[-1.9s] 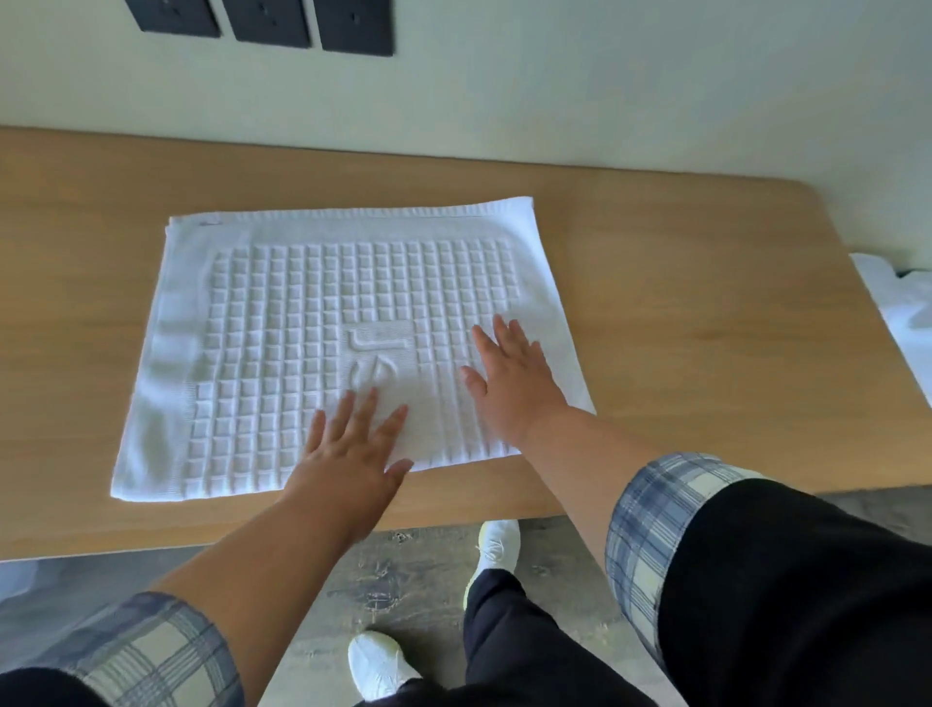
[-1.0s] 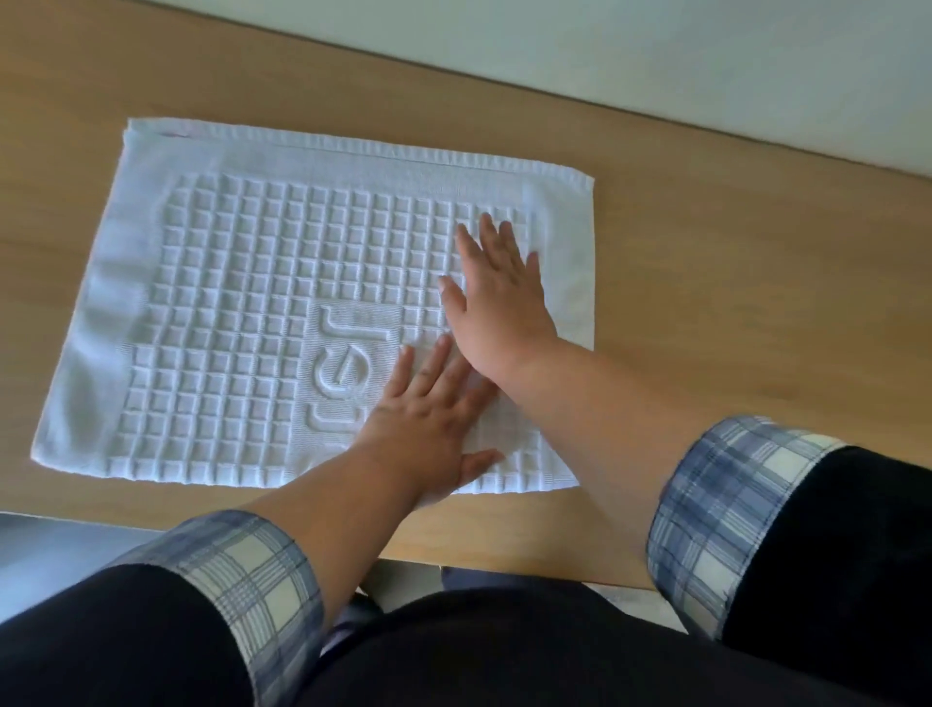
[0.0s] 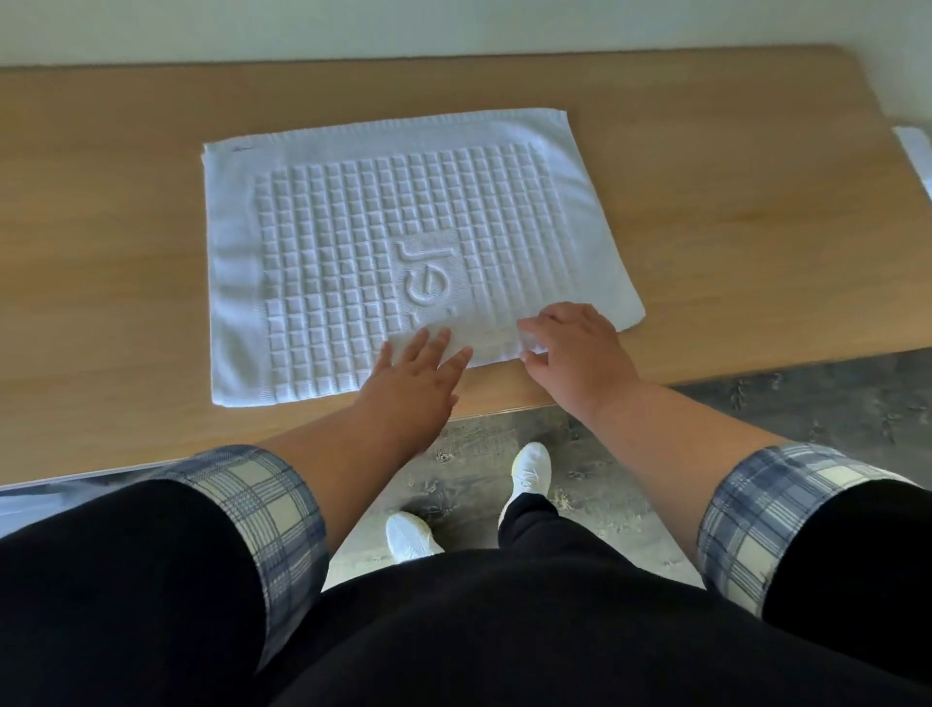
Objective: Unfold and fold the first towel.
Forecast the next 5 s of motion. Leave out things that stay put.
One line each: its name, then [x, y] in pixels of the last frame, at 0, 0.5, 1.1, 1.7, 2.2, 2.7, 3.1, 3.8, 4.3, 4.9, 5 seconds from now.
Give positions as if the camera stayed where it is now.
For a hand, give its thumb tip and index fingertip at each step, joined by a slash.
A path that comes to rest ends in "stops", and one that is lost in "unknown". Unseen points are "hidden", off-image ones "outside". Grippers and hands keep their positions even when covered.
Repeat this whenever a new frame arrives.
white waffle-textured towel: [408, 255] [417, 250] [410, 206] [411, 175] [417, 171] [411, 163] [388, 186] stops
left hand: [454, 388]/[465, 337] [232, 412]/[273, 345] [185, 231]/[178, 251] [184, 109]/[171, 119] [203, 130]/[199, 136] [214, 152]/[170, 126] [318, 188]/[303, 150] [334, 193]/[320, 147] [510, 152]/[508, 118] [512, 124]/[509, 115] [506, 134]/[507, 108]
right hand: [527, 349]/[522, 321] [596, 334]/[573, 305] [603, 192]/[620, 208] [561, 76]/[580, 92] [544, 74]/[565, 89] [521, 80]/[562, 57] [416, 164]/[435, 131] [473, 167]/[501, 136] [525, 212]/[521, 184] [520, 186]/[515, 161] [522, 200]/[519, 167]

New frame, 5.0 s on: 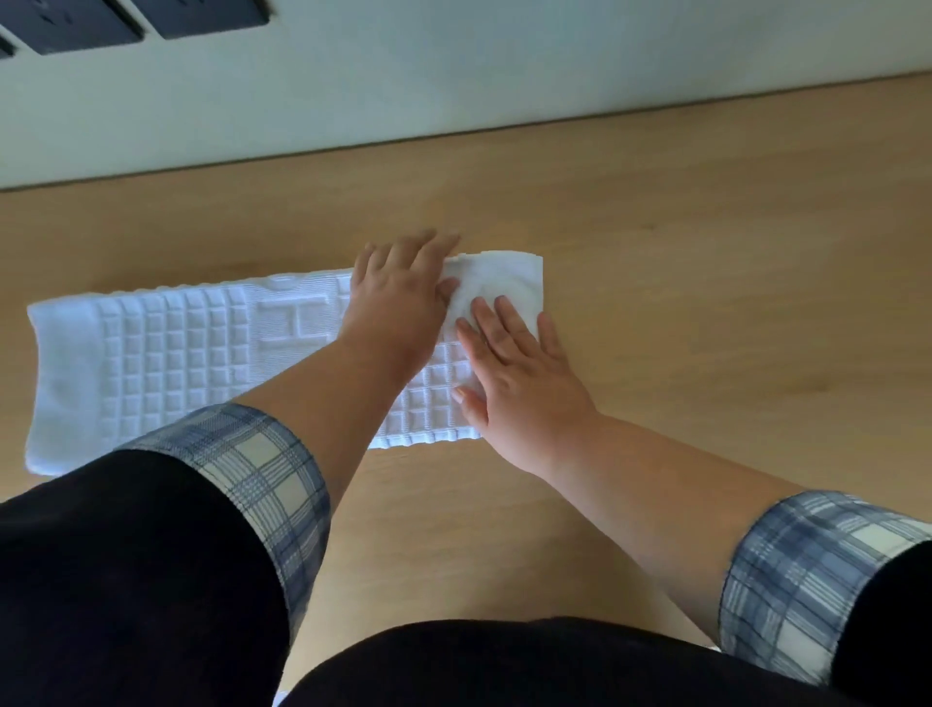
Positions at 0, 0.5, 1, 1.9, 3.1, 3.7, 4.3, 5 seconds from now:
white waffle-textured towel: [291, 357] [291, 357] [291, 357] [243, 376] [32, 353] outside outside outside
left hand: [445, 277]/[450, 234] [330, 330]/[307, 275] [113, 370]/[83, 310] [127, 439]/[125, 374] outside outside outside outside
right hand: [459, 381]/[465, 318] [358, 361]/[373, 300] [319, 355]/[365, 309] [239, 390]/[274, 329] [158, 394]/[115, 339] outside outside outside/[325, 632]

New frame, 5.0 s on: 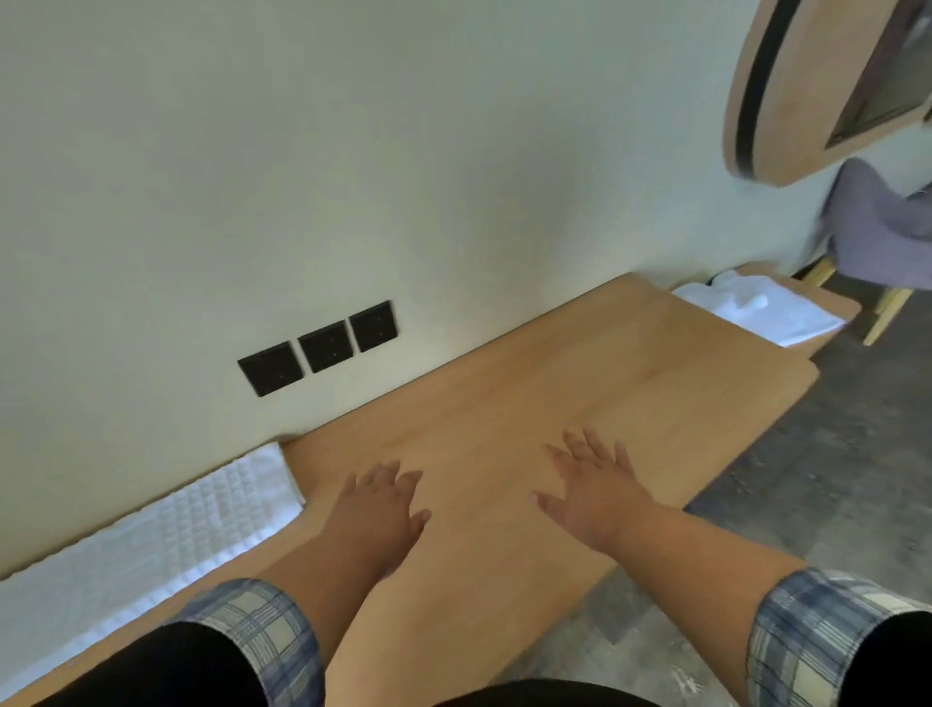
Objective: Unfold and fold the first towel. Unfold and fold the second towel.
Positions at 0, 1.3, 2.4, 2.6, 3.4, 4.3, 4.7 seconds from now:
plain white hand towel: [732, 299] [732, 299] [732, 299] [732, 299] [758, 259] [810, 166] [827, 210]
left hand: [429, 503]/[417, 461] [916, 316]/[883, 295] [742, 299]/[728, 283] [718, 300]/[699, 292] [760, 275]/[747, 264] [806, 186]/[787, 171] [828, 228]/[799, 205]
right hand: [530, 484]/[546, 436] outside [789, 283]/[779, 276] [749, 300]/[741, 293] [773, 267]/[756, 258] [827, 170]/[814, 153] [844, 214]/[821, 193]

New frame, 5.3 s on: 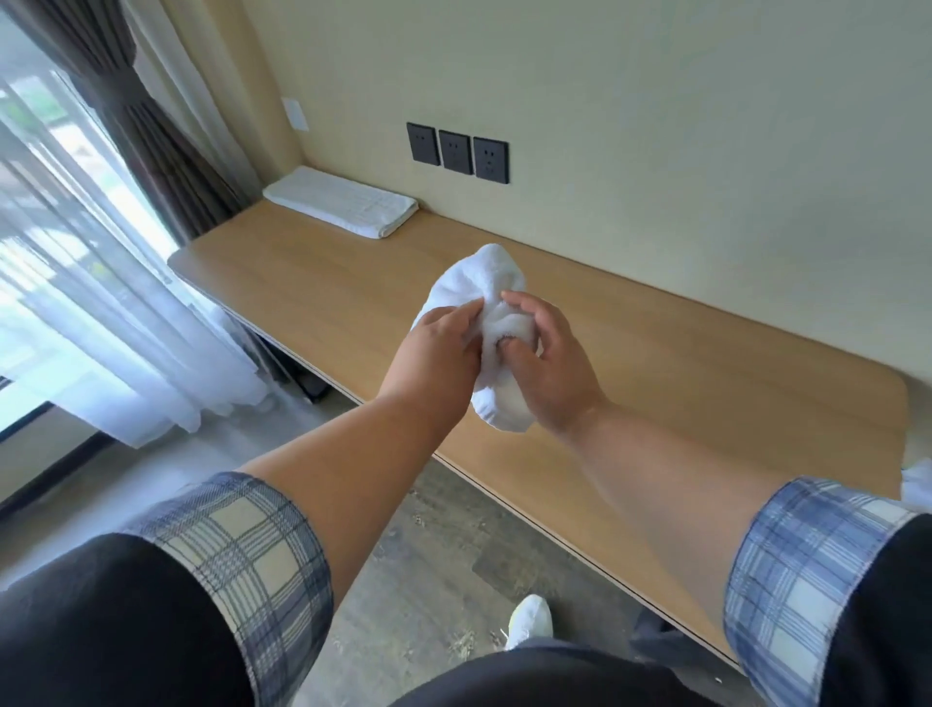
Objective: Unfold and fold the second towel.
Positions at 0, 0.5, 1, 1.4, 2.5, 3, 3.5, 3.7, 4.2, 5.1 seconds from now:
plain white hand towel: [485, 324] [409, 251] [366, 285] [374, 298] [406, 274] [417, 261] [445, 276] [459, 301] [495, 328] [477, 302]
left hand: [471, 340]/[475, 298] [395, 254]/[396, 227] [339, 267]/[343, 243] [329, 291]/[332, 255] [393, 297]/[409, 268] [418, 235]/[436, 230] [470, 298]/[484, 296] [493, 332]/[524, 330] [493, 377]/[517, 370] [410, 297]/[403, 303]
right hand: [505, 340]/[499, 295] [416, 248]/[413, 228] [366, 294]/[390, 271] [390, 355]/[414, 305] [457, 293]/[473, 279] [460, 251]/[454, 267] [530, 265]/[553, 255] [550, 295]/[605, 297] [577, 367]/[576, 356] [394, 302]/[433, 289]

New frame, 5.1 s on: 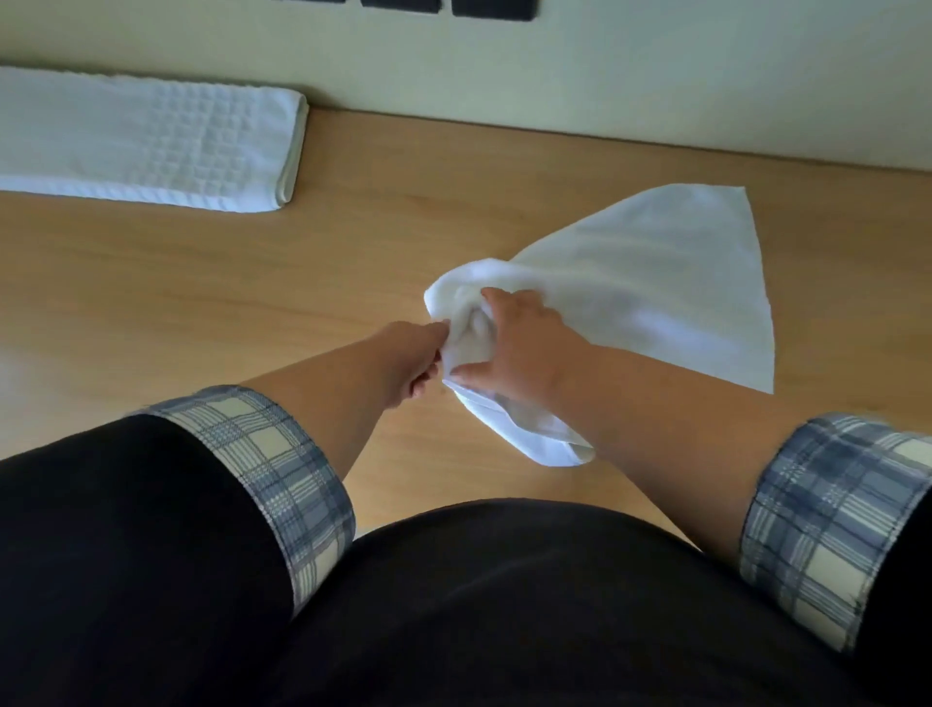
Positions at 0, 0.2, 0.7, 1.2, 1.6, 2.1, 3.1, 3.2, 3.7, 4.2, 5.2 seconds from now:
plain white hand towel: [597, 313] [593, 317] [576, 307] [562, 326] [533, 331] [531, 331] [550, 338] [556, 340] [533, 314] [528, 329] [517, 323]
left hand: [447, 332]/[446, 352] [454, 294]/[459, 310] [485, 340]/[461, 367] [460, 320]/[463, 323] [373, 244]/[368, 226] [352, 346]/[360, 297] [344, 352]/[350, 320] [340, 335]/[309, 294] [350, 358]/[359, 357] [296, 309]/[282, 311] [331, 188]/[331, 139]
right hand: [450, 373]/[485, 305] [485, 337]/[504, 323] [548, 281]/[531, 285] [479, 404]/[528, 349] [532, 377]/[567, 373] [511, 349]/[543, 311] [405, 345]/[435, 291] [412, 359]/[441, 300] [371, 311]/[441, 265] [358, 360]/[394, 291] [382, 342]/[398, 283]

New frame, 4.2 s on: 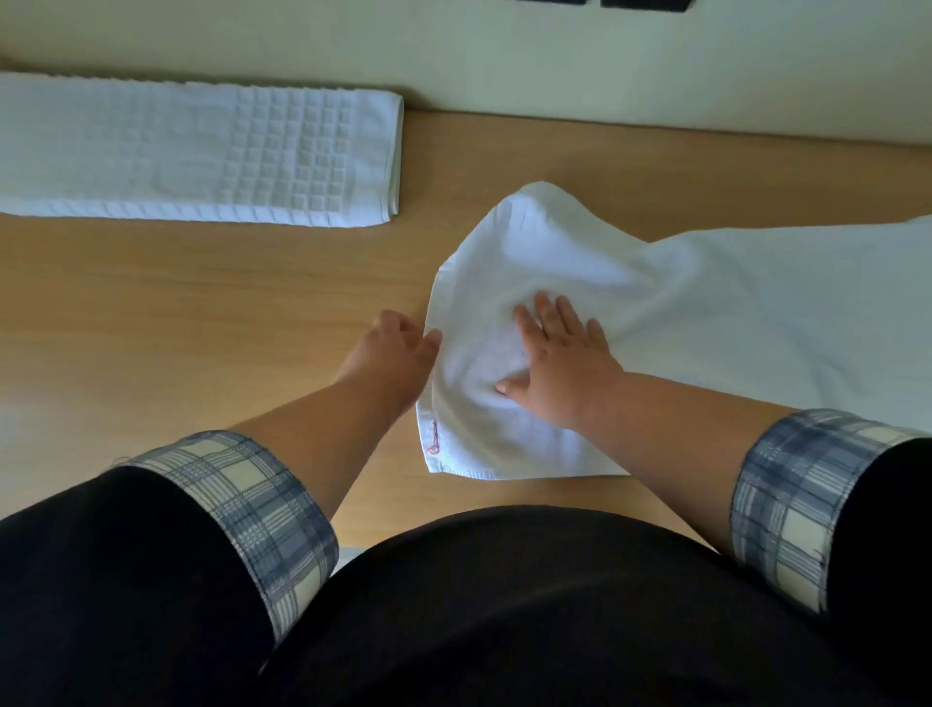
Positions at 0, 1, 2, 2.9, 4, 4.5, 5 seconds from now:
plain white hand towel: [692, 335] [680, 330] [693, 337] [676, 322] stops
left hand: [432, 329]/[412, 332] [468, 198]/[463, 145] [466, 231]/[453, 197] [654, 365]/[662, 309] [845, 450]/[845, 358] [725, 402]/[694, 345] [578, 408]/[520, 369]
right hand: [496, 377]/[521, 302] [518, 357]/[524, 294] [554, 247]/[584, 200] [739, 294]/[748, 252] [847, 344]/[853, 298] [779, 376]/[764, 337] [607, 383]/[590, 345]

